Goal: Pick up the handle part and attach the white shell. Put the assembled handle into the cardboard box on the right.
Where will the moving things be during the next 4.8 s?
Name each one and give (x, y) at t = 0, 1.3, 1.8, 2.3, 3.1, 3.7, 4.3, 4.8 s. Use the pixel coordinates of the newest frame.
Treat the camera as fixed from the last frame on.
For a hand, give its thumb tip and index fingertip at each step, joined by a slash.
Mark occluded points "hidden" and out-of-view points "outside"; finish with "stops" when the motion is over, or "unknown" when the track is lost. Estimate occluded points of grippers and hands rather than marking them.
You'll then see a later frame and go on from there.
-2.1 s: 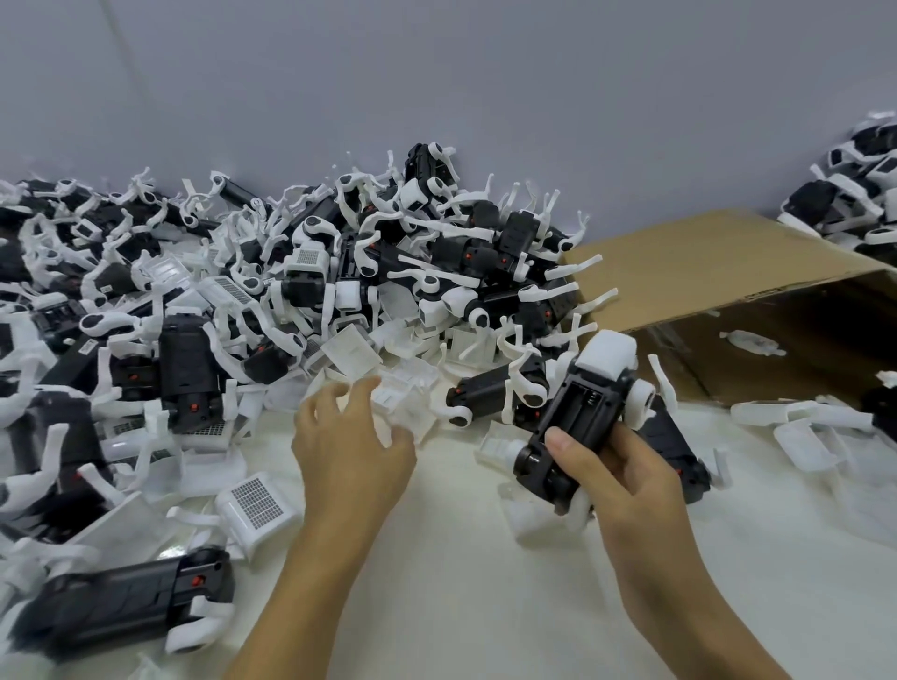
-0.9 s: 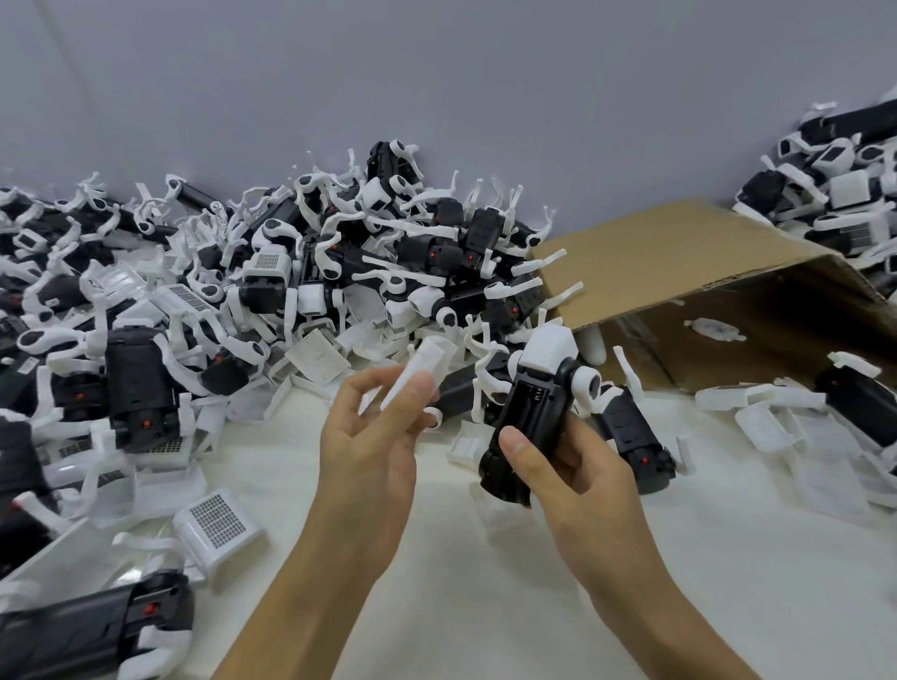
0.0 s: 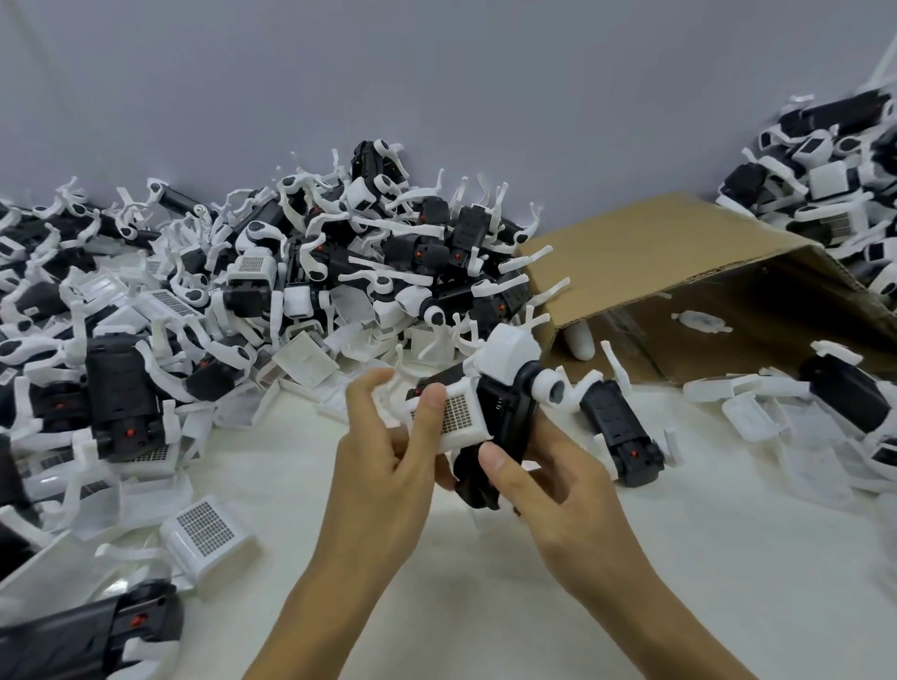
black and white handle part: (498, 418) (489, 416) (496, 431) (530, 437) (524, 409) (756, 252) hidden hidden
white shell with grid: (451, 415) (472, 419) (489, 445) (529, 457) (518, 418) (779, 274) hidden hidden
black and white handle part: (446, 381) (446, 381) (446, 381) (446, 381) (446, 381) (446, 381) (465, 381) (436, 375)
left hand: (433, 392)/(420, 374) (501, 429)/(479, 393) (459, 390)/(493, 404) (513, 438)/(545, 441) (399, 385)/(413, 394) (450, 415)/(412, 403) (448, 412)/(422, 435) (360, 344)/(383, 401)
right hand: (487, 449)/(470, 413) (497, 440)/(472, 406) (492, 475)/(502, 409) (550, 419)/(517, 400) (503, 464)/(540, 405) (755, 289)/(807, 273) (877, 186)/(873, 184) (454, 475)/(522, 326)

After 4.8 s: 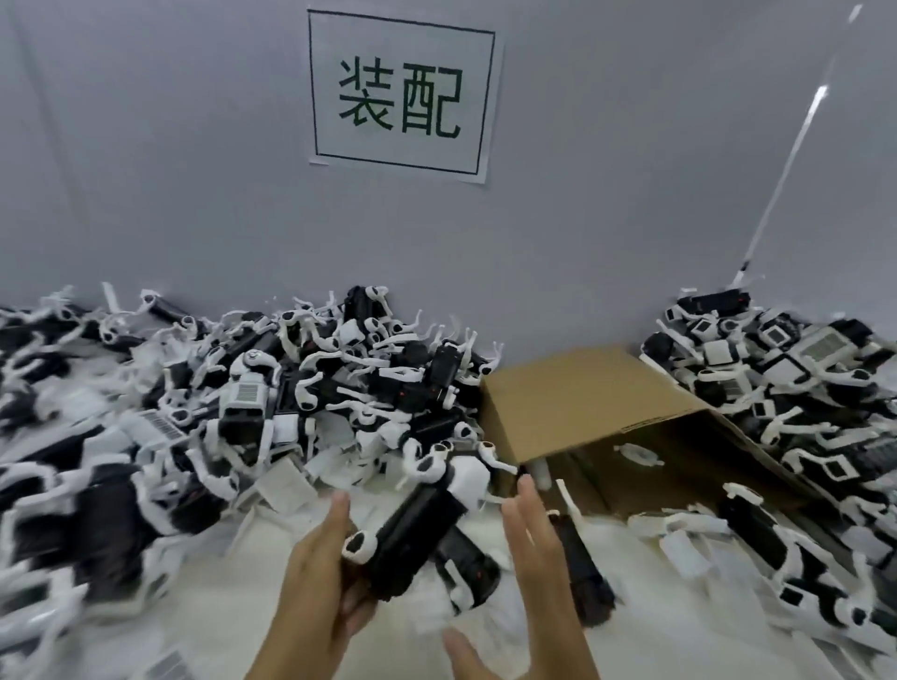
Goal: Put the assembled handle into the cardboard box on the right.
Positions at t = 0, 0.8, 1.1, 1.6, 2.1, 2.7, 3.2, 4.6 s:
black and white handle part: (418, 524) (471, 610) (437, 546) (464, 552) (477, 587) (494, 590) (393, 527) (446, 561)
left hand: (347, 486)/(363, 542) (463, 616)/(480, 574) (454, 573)/(449, 521) (477, 582)/(469, 539) (422, 596)/(463, 527) (468, 606)/(465, 525) (400, 539)/(408, 506) (417, 536)/(461, 528)
right hand: (429, 624)/(492, 491) (493, 580)/(519, 505) (433, 662)/(468, 533) (447, 667)/(481, 564) (441, 674)/(489, 524) (466, 647)/(493, 543) (547, 567)/(530, 519) (442, 651)/(452, 634)

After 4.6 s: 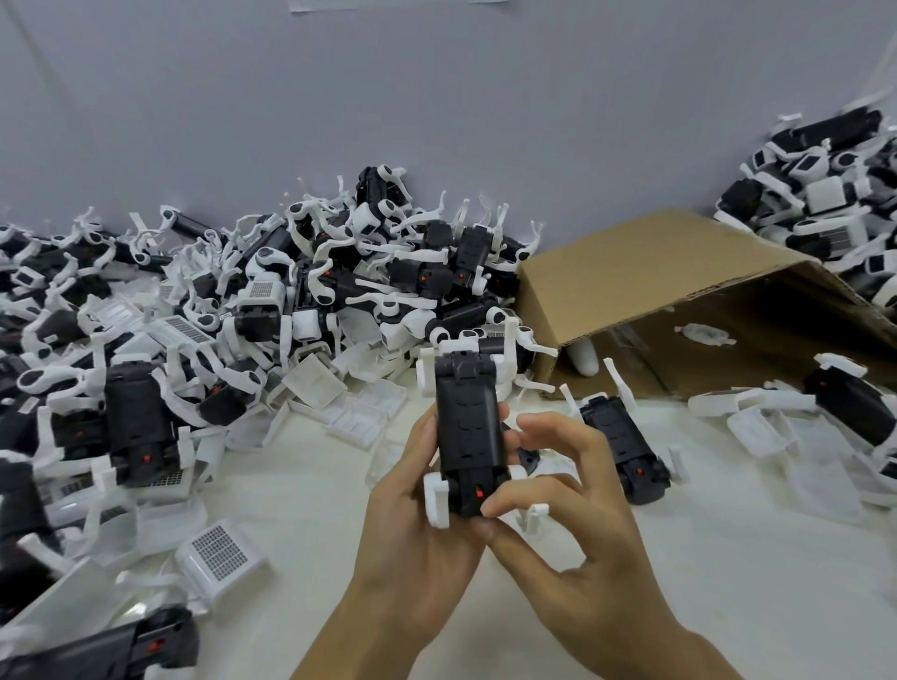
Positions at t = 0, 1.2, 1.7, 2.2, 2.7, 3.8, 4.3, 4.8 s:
black and white handle part: (469, 432) (465, 432) (360, 420) (487, 452) (496, 450) (493, 449) (526, 470) (491, 453)
white shell with grid: hidden hidden hidden (526, 456) (554, 458) (500, 461) (530, 481) (496, 465)
left hand: (443, 413)/(496, 407) (436, 421)/(500, 418) (373, 401)/(386, 395) (478, 448)/(501, 416) (493, 454)/(517, 426) (504, 453)/(512, 419) (530, 475)/(535, 441) (489, 437)/(503, 426)
right hand: (476, 524)/(483, 507) (474, 522)/(468, 482) (471, 560)/(474, 503) (540, 458)/(524, 416) (541, 458)/(535, 425) (530, 490)/(524, 442) (549, 449)/(538, 414) (492, 488)/(529, 385)

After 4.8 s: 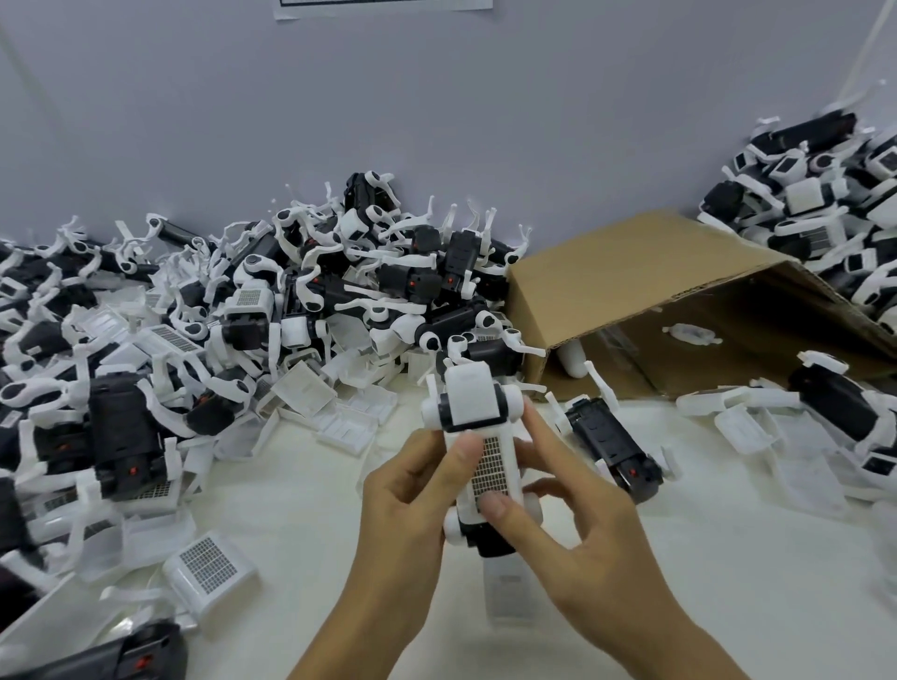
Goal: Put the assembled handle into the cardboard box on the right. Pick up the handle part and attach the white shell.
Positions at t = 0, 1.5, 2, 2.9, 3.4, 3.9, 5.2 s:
black and white handle part: (479, 457) outside hidden hidden hidden hidden hidden
black and white handle part: hidden (491, 426) (486, 432) (487, 424) (464, 411) (448, 418) (464, 449)
left hand: (477, 442)/(491, 430) (475, 455)/(499, 425) (440, 433)/(411, 431) (491, 449)/(486, 414) (464, 428)/(467, 393) (493, 437)/(482, 402) (482, 456)/(440, 441)
right hand: (480, 492)/(515, 389) outside (508, 398)/(512, 394) (470, 497)/(493, 413) (461, 510)/(503, 438) (470, 509)/(502, 411) (602, 424)/(519, 413)

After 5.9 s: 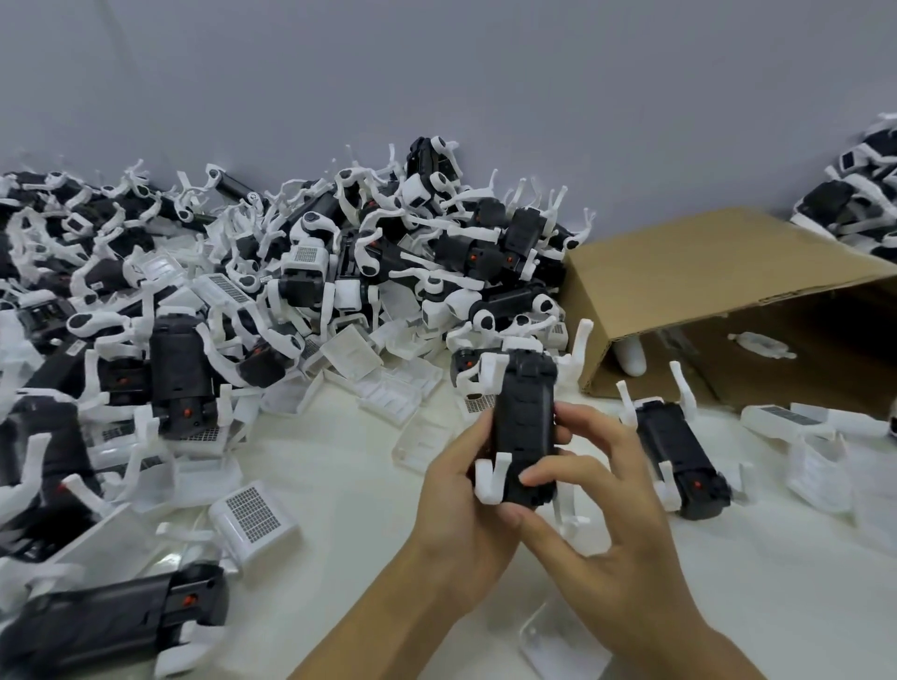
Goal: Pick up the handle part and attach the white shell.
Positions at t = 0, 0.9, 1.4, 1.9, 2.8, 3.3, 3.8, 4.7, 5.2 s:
black and white handle part: (523, 425) (512, 417) (509, 416) (458, 402) (565, 454) (538, 418) (549, 425) (565, 446) (588, 443)
white shell with grid: (563, 641) (563, 641) (563, 641) (563, 641) (645, 436) (563, 430) (574, 441) (563, 460) (586, 457)
left hand: (500, 406)/(565, 416) (481, 409)/(549, 412) (480, 404)/(548, 417) (455, 381)/(488, 378) (579, 472)/(538, 430) (529, 418)/(514, 414) (571, 446)/(538, 392) (551, 434)/(569, 406) (584, 460)/(585, 405)
right hand: (505, 511)/(519, 481) (510, 506)/(513, 467) (508, 503)/(522, 489) (557, 481)/(539, 452) (628, 427)/(649, 382) (574, 471)/(572, 474) (557, 470)/(602, 410) (593, 446)/(558, 438) (616, 435)/(586, 432)

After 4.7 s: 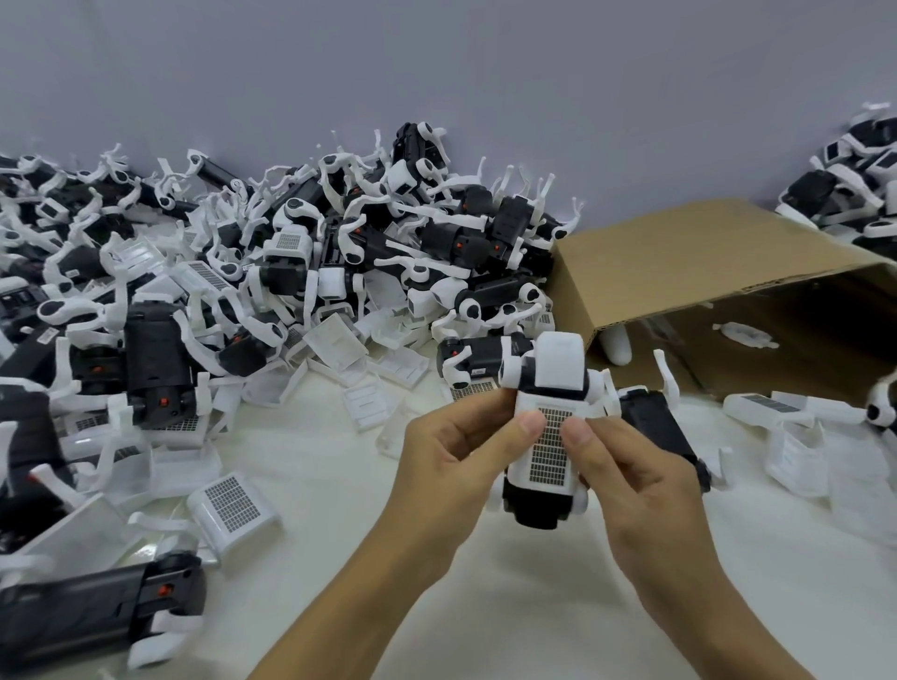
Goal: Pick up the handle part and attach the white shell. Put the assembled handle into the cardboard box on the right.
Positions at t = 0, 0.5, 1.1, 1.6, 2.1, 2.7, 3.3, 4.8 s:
black and white handle part: (547, 432) (569, 428) (605, 376) outside hidden hidden hidden hidden
white shell with grid: (545, 446) (567, 443) (597, 389) hidden hidden hidden hidden hidden
black and white handle part: (662, 437) (662, 437) (662, 437) (662, 437) (674, 441) (532, 417) (503, 366) (556, 424)
left hand: (533, 420)/(551, 392) (565, 445)/(567, 391) (496, 404)/(503, 402) (507, 422)/(502, 422) (493, 423)/(499, 426) (515, 414)/(518, 459) (512, 419)/(486, 376) (475, 448)/(528, 381)
right hand: (573, 431)/(540, 424) (596, 420)/(567, 417) (591, 416)/(641, 397) outside (612, 376)/(635, 391) (549, 433)/(536, 403) (538, 431)/(547, 405) (499, 479)/(559, 378)

